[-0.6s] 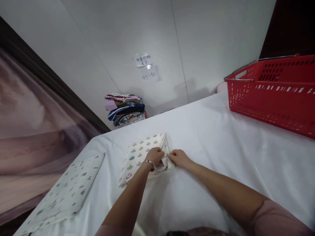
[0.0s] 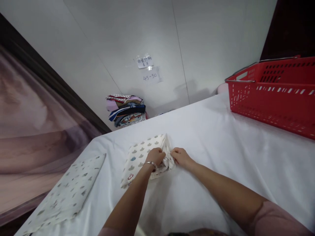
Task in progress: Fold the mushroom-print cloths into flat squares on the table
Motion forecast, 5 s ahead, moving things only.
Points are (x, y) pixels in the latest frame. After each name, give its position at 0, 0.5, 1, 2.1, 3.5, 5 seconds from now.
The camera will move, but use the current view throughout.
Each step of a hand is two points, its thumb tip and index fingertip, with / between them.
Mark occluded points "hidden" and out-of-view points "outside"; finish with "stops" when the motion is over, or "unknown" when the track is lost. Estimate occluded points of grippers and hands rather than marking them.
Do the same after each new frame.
right hand: (171, 154)/(173, 156) (171, 152)/(173, 156) (168, 155)/(170, 158) (169, 156)/(171, 158) (171, 157)/(172, 158) (169, 148)/(169, 149)

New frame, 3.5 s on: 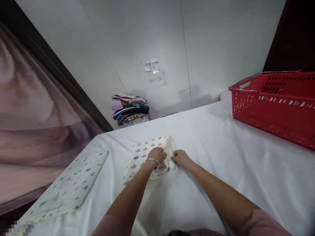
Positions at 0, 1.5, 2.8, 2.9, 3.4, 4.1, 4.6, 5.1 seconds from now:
left hand: (164, 154)/(163, 157) (164, 154)/(163, 157) (165, 154)/(164, 158) (165, 154)/(164, 158) (165, 154)/(164, 157) (170, 152)/(164, 154) (169, 153)/(165, 152) (167, 154)/(164, 154)
right hand: (173, 158)/(174, 159) (172, 150)/(172, 151) (172, 155)/(175, 157) (171, 156)/(174, 158) (171, 156)/(174, 158) (172, 159)/(172, 159) (175, 154)/(173, 156) (172, 158)/(175, 160)

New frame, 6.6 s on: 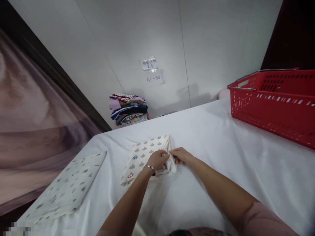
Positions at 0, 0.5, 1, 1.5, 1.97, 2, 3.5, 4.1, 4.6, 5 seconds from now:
white mushroom-print cloth: (148, 158) (152, 159) (152, 159) (152, 160) (150, 159) (150, 159) (156, 161) (152, 161) stops
left hand: (169, 155)/(168, 156) (156, 152)/(152, 146) (155, 156)/(151, 149) (154, 156)/(150, 150) (163, 156)/(160, 148) (163, 156)/(160, 148) (147, 157)/(142, 150) (169, 156)/(165, 147) (169, 157)/(165, 148) (165, 176)/(163, 166)
right hand: (170, 152)/(172, 157) (170, 154)/(172, 158) (172, 156)/(174, 157) (171, 156)/(174, 157) (169, 151)/(171, 153) (169, 151)/(171, 153) (170, 146)/(171, 147) (171, 145)/(172, 146) (171, 148)/(170, 148) (172, 149)/(171, 145)

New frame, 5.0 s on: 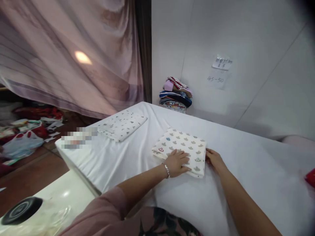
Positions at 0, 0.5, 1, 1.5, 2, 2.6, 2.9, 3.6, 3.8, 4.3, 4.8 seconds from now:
left hand: (190, 170)/(190, 160) (157, 152)/(160, 146) (155, 151)/(160, 147) (158, 158)/(163, 147) (159, 154)/(164, 150) (155, 153)/(165, 147) (157, 152)/(164, 148) (155, 154)/(163, 148) (168, 152)/(171, 143) (172, 152)/(173, 144) (178, 139)/(175, 131)
right hand: (203, 153)/(202, 149) (202, 161)/(199, 154) (195, 173)/(191, 166) (194, 176)/(188, 166) (196, 174)/(189, 164) (197, 169)/(188, 163) (198, 170)/(188, 163) (197, 176)/(188, 166) (186, 170)/(184, 157) (191, 150)/(198, 144) (191, 141)/(198, 137)

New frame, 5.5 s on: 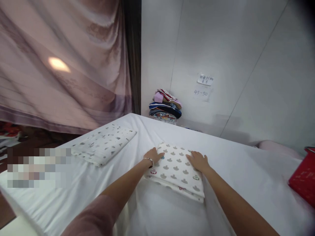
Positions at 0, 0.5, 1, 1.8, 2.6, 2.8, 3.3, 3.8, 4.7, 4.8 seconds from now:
white mushroom-print cloth: (176, 168) (177, 161) (177, 163) stops
left hand: (163, 154)/(157, 151) (169, 143)/(166, 136) (155, 152)/(153, 155) (160, 171)/(157, 175) (157, 158)/(158, 161) (157, 151)/(153, 150) (159, 150)/(157, 152) (156, 151)/(155, 151) (164, 149)/(161, 142) (164, 152)/(160, 145)
right hand: (187, 155)/(190, 152) (190, 157)/(195, 154) (191, 162)/(197, 160) (166, 192)/(163, 188) (164, 197)/(159, 190) (166, 197)/(158, 192) (167, 197)/(156, 193) (165, 196)/(156, 189) (160, 197)/(154, 193) (160, 198)/(155, 193)

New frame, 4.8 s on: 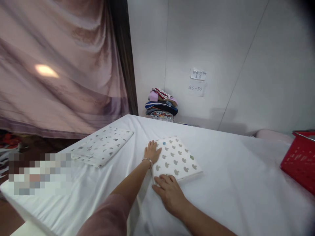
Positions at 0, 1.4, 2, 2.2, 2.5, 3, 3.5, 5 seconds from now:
white mushroom-print cloth: (174, 158) (173, 164) (174, 171) (174, 170) (172, 171) (174, 125) (175, 168) (176, 169)
left hand: (160, 148)/(157, 142) (158, 149)/(149, 143) (159, 151)/(153, 149) (160, 151)/(157, 150) (158, 152)/(162, 153) (157, 123)/(156, 115) (156, 185)/(162, 178) (160, 151)/(156, 150)
right hand: (158, 191)/(152, 186) (184, 161)/(188, 152) (182, 148)/(182, 148) (183, 146)/(182, 143) (184, 149)/(180, 140) (198, 124)/(198, 111) (204, 189)/(196, 181) (175, 208)/(163, 192)

